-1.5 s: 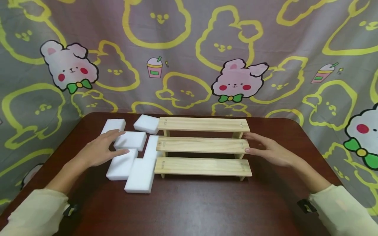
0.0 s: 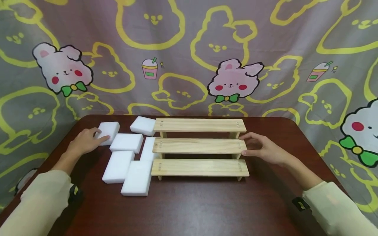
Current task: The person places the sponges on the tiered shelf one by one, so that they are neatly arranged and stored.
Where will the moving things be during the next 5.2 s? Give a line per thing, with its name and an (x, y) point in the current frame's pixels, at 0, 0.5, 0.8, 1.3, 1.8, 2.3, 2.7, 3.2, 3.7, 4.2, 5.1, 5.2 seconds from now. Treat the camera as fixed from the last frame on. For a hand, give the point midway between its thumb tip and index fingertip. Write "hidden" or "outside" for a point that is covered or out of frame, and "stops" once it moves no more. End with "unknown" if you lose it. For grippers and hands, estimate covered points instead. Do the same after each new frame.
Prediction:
white rectangular sponge: (108, 132) (106, 133) (106, 132) (107, 125) (114, 126) (117, 126) (122, 125) (128, 122) (139, 120) (150, 119) (167, 118) (169, 118)
left hand: (101, 134) (100, 136) (98, 136) (98, 131) (104, 132) (107, 132) (112, 132) (119, 128) (130, 125) (141, 124) (157, 122) (159, 122)

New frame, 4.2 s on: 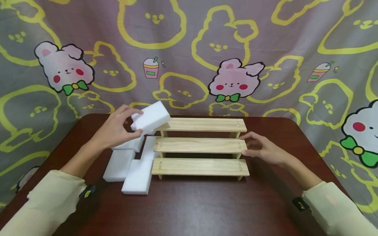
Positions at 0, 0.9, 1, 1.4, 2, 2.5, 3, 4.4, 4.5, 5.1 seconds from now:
white rectangular sponge: (151, 118) (168, 117) (169, 118) (177, 117) (187, 118) (197, 117) (206, 118) (220, 118) stops
left hand: (141, 123) (158, 121) (159, 122) (167, 121) (178, 120) (188, 121) (197, 120) (212, 119) stops

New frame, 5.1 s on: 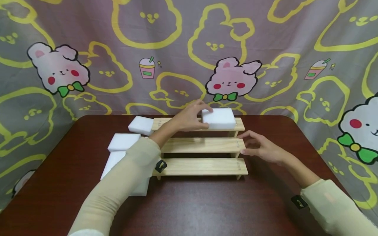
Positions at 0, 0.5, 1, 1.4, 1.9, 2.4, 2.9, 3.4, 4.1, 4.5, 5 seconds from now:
white rectangular sponge: (123, 142) (123, 142) (123, 142) (123, 142) (123, 142) (123, 142) (123, 142) (123, 149) (121, 148) (119, 147) (114, 146)
left hand: (210, 119) (210, 119) (208, 118) (184, 114) (151, 121) (128, 131) (115, 143) (116, 141) (116, 143) (114, 142) (113, 139)

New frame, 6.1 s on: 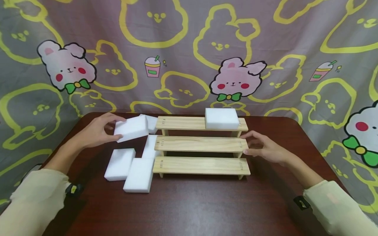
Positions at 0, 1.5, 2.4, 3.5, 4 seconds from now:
white rectangular sponge: (131, 128) (140, 119) (158, 115) (175, 116) (178, 117)
left hand: (124, 130) (131, 120) (149, 117) (167, 117) (171, 116)

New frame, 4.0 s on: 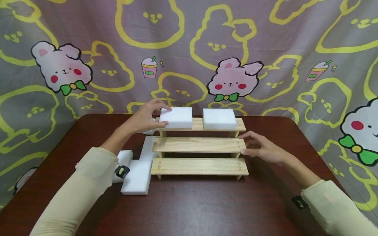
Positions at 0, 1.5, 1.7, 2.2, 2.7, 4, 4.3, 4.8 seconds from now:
white rectangular sponge: (125, 159) (125, 159) (125, 159) (125, 159) (125, 159) (112, 151) (114, 150) (117, 149)
left hand: (168, 117) (172, 118) (169, 116) (150, 124) (136, 148) (111, 148) (115, 148) (113, 152)

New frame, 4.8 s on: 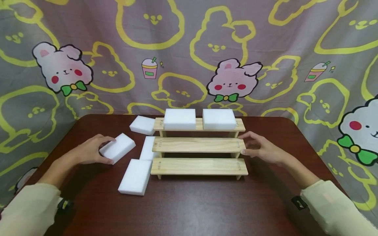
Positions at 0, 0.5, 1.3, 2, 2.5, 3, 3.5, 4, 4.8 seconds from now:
white rectangular sponge: (118, 148) (119, 147) (123, 142) (126, 139) (127, 140) (133, 143) (144, 143) (157, 145) (168, 145)
left hand: (114, 152) (114, 151) (118, 145) (118, 143) (118, 145) (125, 148) (134, 148) (146, 149) (159, 148)

